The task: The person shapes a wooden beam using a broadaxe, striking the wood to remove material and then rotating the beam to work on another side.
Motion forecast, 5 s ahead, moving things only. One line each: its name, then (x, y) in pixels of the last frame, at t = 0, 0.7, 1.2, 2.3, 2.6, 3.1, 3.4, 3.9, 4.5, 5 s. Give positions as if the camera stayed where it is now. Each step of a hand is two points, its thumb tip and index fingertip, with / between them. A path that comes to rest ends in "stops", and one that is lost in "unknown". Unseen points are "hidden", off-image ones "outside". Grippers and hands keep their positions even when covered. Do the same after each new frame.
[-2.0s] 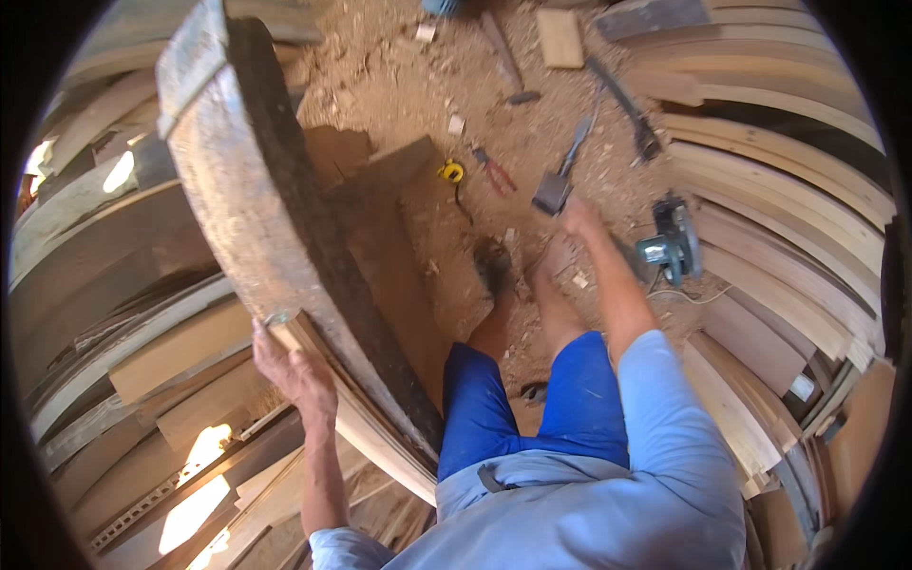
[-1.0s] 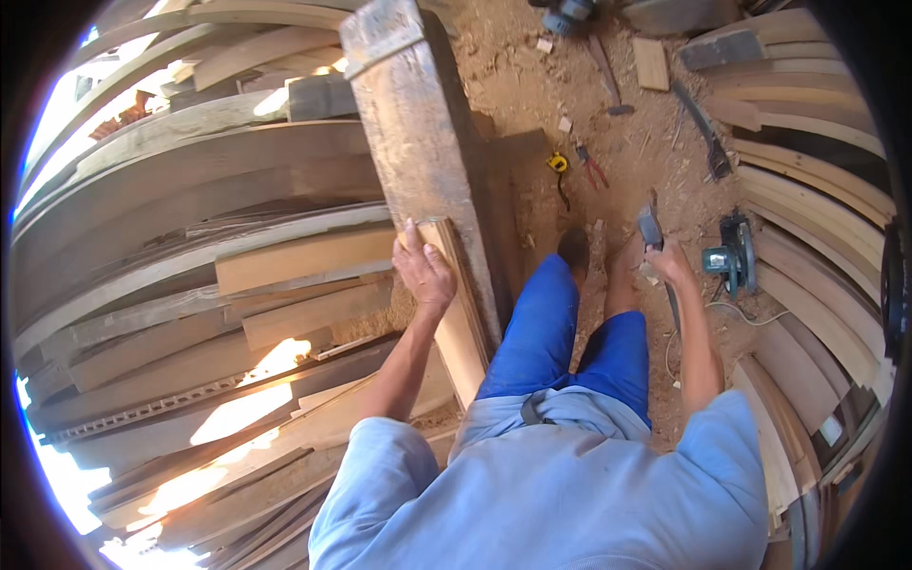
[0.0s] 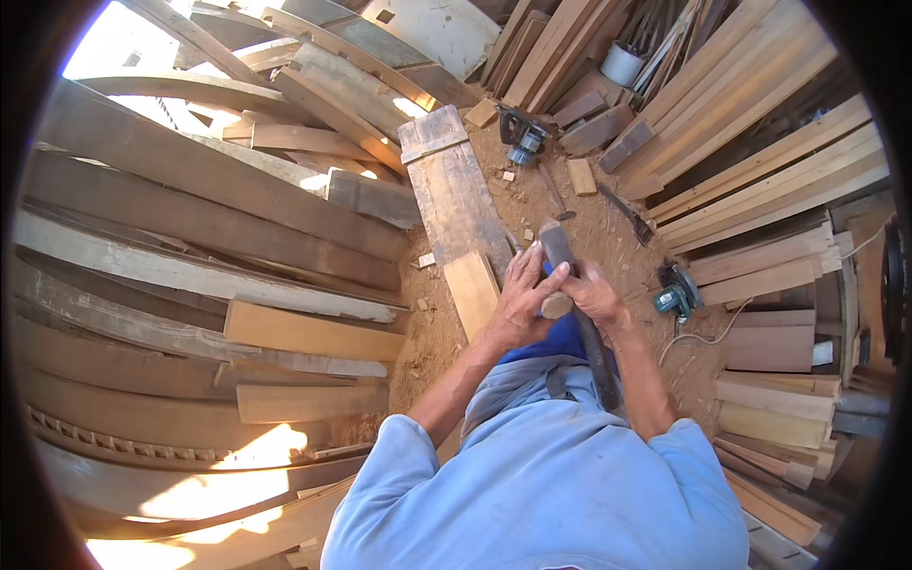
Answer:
broadaxe with dark handle: (561, 256) (594, 296) (604, 308) (496, 239) (499, 235) (686, 280) (531, 263) (519, 237) (636, 265) (664, 246)
chisel with round-topped handle: (553, 292) (456, 215) (475, 223) (467, 254) (471, 249) (480, 240) (485, 239) (492, 261) (475, 215) (476, 219)
left hand: (561, 307)/(567, 263) (488, 206)/(475, 206) (500, 219)/(492, 220) (490, 247)/(486, 231) (494, 234)/(487, 217) (502, 236)/(491, 236) (519, 249)/(511, 244) (514, 253)/(511, 241) (501, 209)/(491, 209) (499, 216)/(491, 213)
right hand: (554, 271)/(544, 270) (548, 316)/(553, 314) (553, 317)/(560, 316) (509, 265)/(513, 243) (521, 272)/(523, 253) (593, 295)/(601, 288) (540, 270)/(548, 264) (548, 266)/(556, 252) (570, 281)/(575, 266) (552, 243)/(557, 236)

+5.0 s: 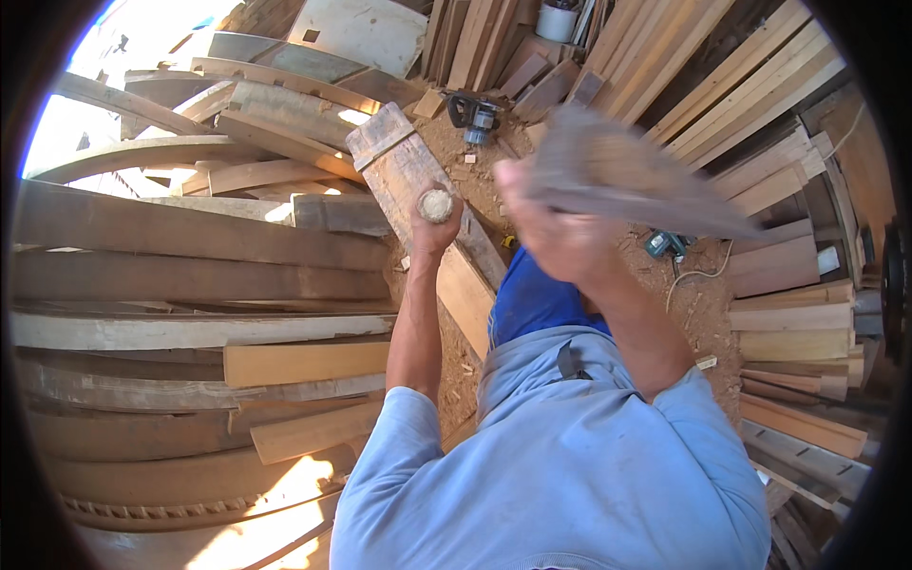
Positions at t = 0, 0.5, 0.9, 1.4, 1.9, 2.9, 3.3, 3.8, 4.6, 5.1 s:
broadaxe with dark handle: (624, 177) (501, 168) (628, 175) (449, 204) (563, 173) (553, 172) (730, 179) (496, 175) (688, 183) (539, 182)
chisel with round-topped handle: (436, 207) (415, 185) (425, 192) (425, 193) (425, 193) (427, 200) (454, 218) (465, 230) (465, 223) (466, 232)
left hand: (458, 198)/(450, 197) (439, 174)/(428, 166) (450, 181)/(440, 185) (461, 204)/(453, 189) (448, 178)/(439, 184) (446, 184)/(438, 189) (474, 205)/(464, 205) (485, 212)/(476, 213) (486, 211)/(477, 211) (484, 227)/(477, 215)
right hand: (500, 205)/(504, 197) (486, 229)/(482, 203) (548, 218)/(557, 212) (477, 204)/(480, 193) (525, 230)/(530, 212) (524, 231)/(520, 205) (599, 201)/(618, 198) (524, 221)/(522, 204) (580, 192)/(582, 196) (516, 227)/(514, 212)

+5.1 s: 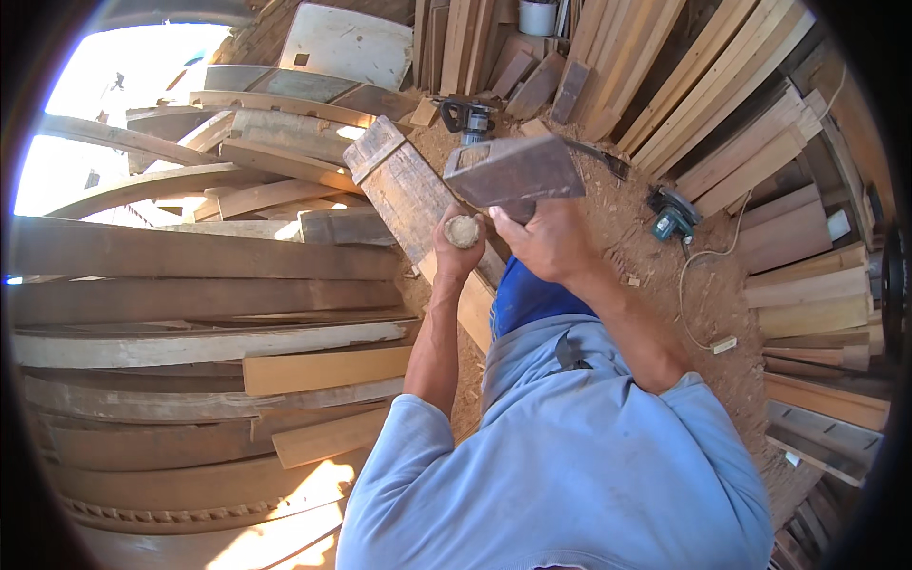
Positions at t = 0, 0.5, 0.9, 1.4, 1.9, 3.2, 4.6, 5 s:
broadaxe with dark handle: (514, 174) (524, 206) (624, 176) (502, 200) (602, 171) (538, 179) (619, 150) (535, 185)
chisel with round-topped handle: (462, 231) (432, 202) (459, 220) (484, 238) (463, 227) (492, 221) (480, 221) (500, 223)
left hand: (478, 224)/(470, 213) (453, 193)/(443, 197) (480, 208)/(470, 212) (506, 231)/(496, 211) (484, 212)/(473, 217) (512, 218)/(502, 206) (499, 211)/(489, 216) (517, 220)/(508, 210)
right hand: (496, 219)/(495, 205) (497, 257)/(496, 234) (553, 220)/(563, 213) (522, 235)/(528, 223) (557, 214)/(558, 193) (533, 212)/(537, 199) (580, 195)/(579, 171) (540, 218)/(544, 207)

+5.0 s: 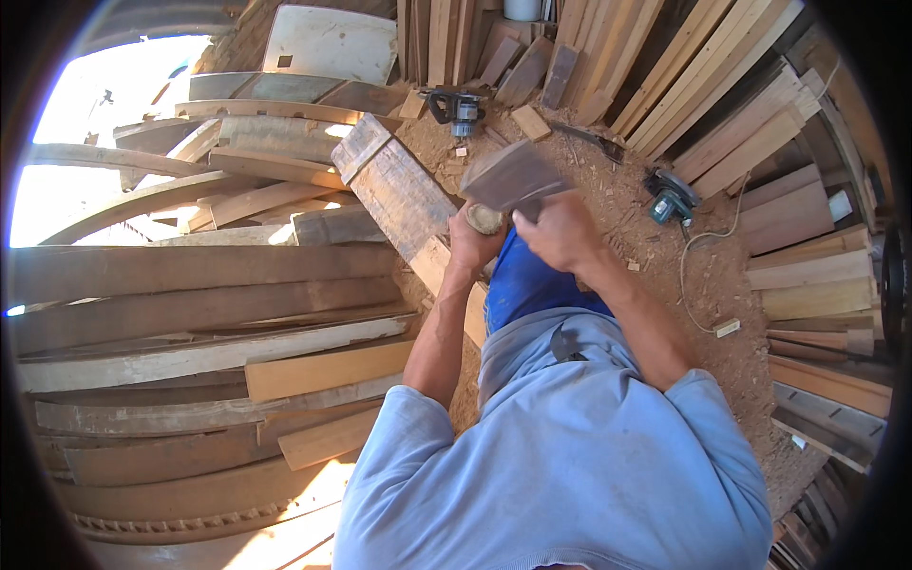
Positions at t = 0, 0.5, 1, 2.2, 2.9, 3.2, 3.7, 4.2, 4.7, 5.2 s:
broadaxe with dark handle: (514, 181) (490, 209) (516, 177) (484, 169) (467, 179) (513, 139) (431, 195) (549, 217) (625, 207) (630, 173)
chisel with round-topped handle: (484, 219) (474, 237) (451, 220) (428, 219) (419, 202) (412, 203) (423, 227) (411, 219) (582, 247) (622, 236)
left hand: (501, 215)/(492, 206) (498, 228)/(492, 211) (473, 212)/(463, 214) (449, 204)/(440, 201) (445, 193)/(430, 187) (433, 190)/(424, 192) (439, 212)/(424, 191) (433, 192)/(421, 202) (538, 270)/(517, 226) (467, 294)/(428, 276)
right hand: (522, 214)/(525, 203) (511, 234)/(515, 217) (515, 236)/(517, 222) (478, 215)/(480, 197) (479, 236)/(477, 213) (496, 205)/(494, 182) (463, 228)/(468, 216) (507, 265)/(501, 248) (580, 229)/(586, 217) (616, 205)/(617, 202)

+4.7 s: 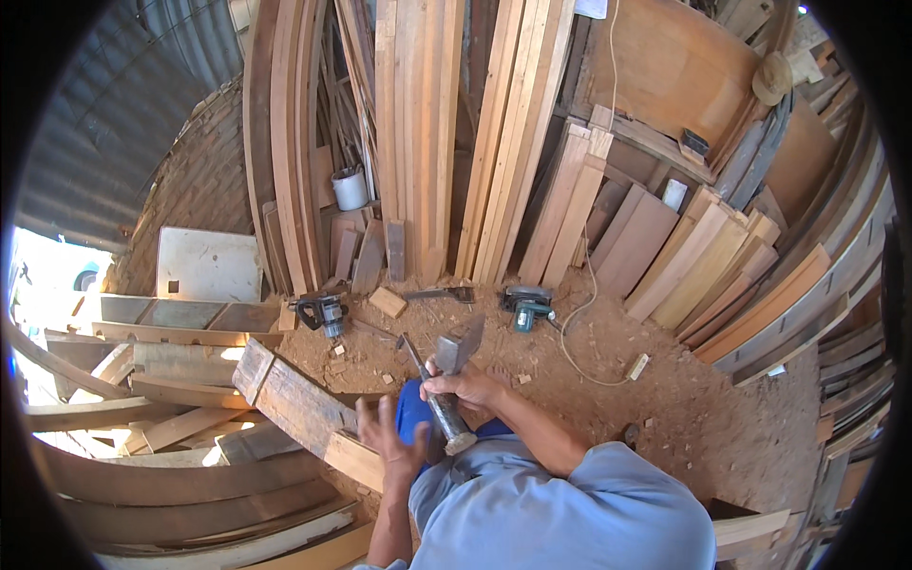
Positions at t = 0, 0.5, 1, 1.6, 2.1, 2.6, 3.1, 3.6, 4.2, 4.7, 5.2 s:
broadaxe with dark handle: (456, 353) (465, 317) (562, 361) (576, 366) (592, 391) (589, 400) (645, 392) (639, 394) (599, 379) (629, 406) (648, 448)
chisel with round-topped handle: (436, 399) (479, 370) (585, 388) (597, 395) (606, 419) (638, 413) (666, 407) (664, 407) (635, 399) (658, 430) (673, 472)
long pale wooden plank: (363, 465) (363, 465) (363, 465) (363, 465) (363, 465) (363, 465) (363, 465) (472, 504) (483, 515) (533, 532) (533, 532)
left hand: (420, 429)/(386, 404) (386, 469)/(348, 466) (392, 458)/(358, 457) (470, 479)/(423, 489) (430, 472)/(383, 482) (435, 500)/(404, 506) (520, 524)/(496, 540) (558, 501)/(513, 526) (497, 502)/(454, 523) (594, 516)/(553, 542) (566, 519)/(532, 537)
right hand: (428, 387)/(431, 375) (462, 350)/(465, 345) (569, 387)/(571, 382) (586, 384)/(583, 378) (596, 411)/(596, 406) (606, 417)/(601, 411) (653, 417)/(649, 413) (652, 412)/(654, 410) (616, 399)/(610, 389) (640, 430)/(634, 425) (656, 471)/(651, 467)

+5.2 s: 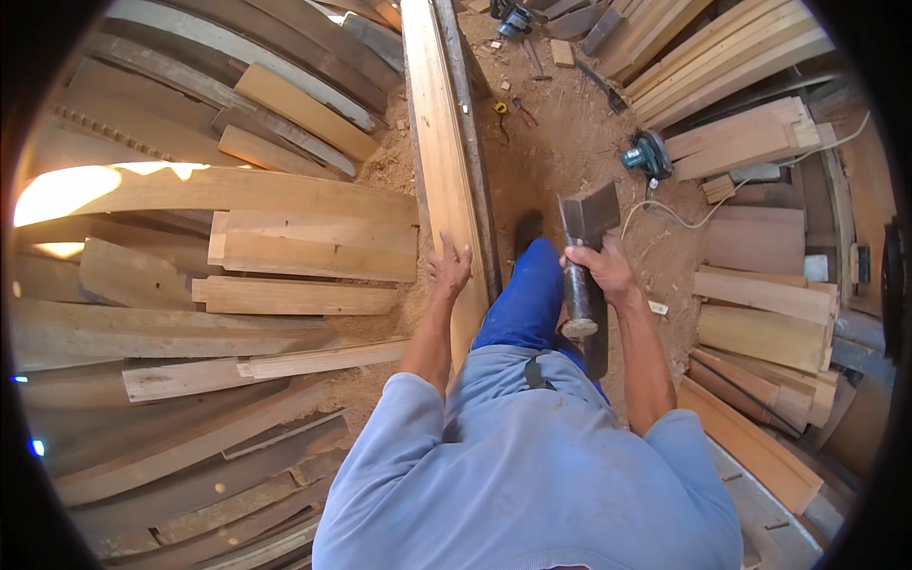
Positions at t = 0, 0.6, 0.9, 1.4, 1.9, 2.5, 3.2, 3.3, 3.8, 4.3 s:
broadaxe with dark handle: (590, 221) (569, 267) (583, 271) (648, 317) (628, 306) (582, 322) (611, 332) (626, 332) (556, 282) (615, 325)
chisel with round-topped handle: (576, 288) (537, 329) (539, 342) (578, 360) (567, 381) (476, 244) (492, 259) (491, 265) (500, 269) (487, 253)
left hand: (474, 250)/(441, 233) (486, 270)/(457, 237) (506, 304)/(501, 263) (491, 297)/(498, 268) (582, 389)/(601, 385) (506, 247)/(495, 242) (514, 267)/(502, 263) (514, 273)/(503, 269) (515, 278)/(517, 268) (513, 260)/(501, 258)
right hand: (569, 252)/(570, 251) (537, 291)/(540, 285) (547, 298)/(550, 292) (605, 332)/(609, 331) (596, 327)/(596, 320) (536, 333)/(545, 324) (565, 327)/(567, 329) (570, 324)/(572, 323) (526, 311)/(534, 296) (555, 333)/(569, 315)

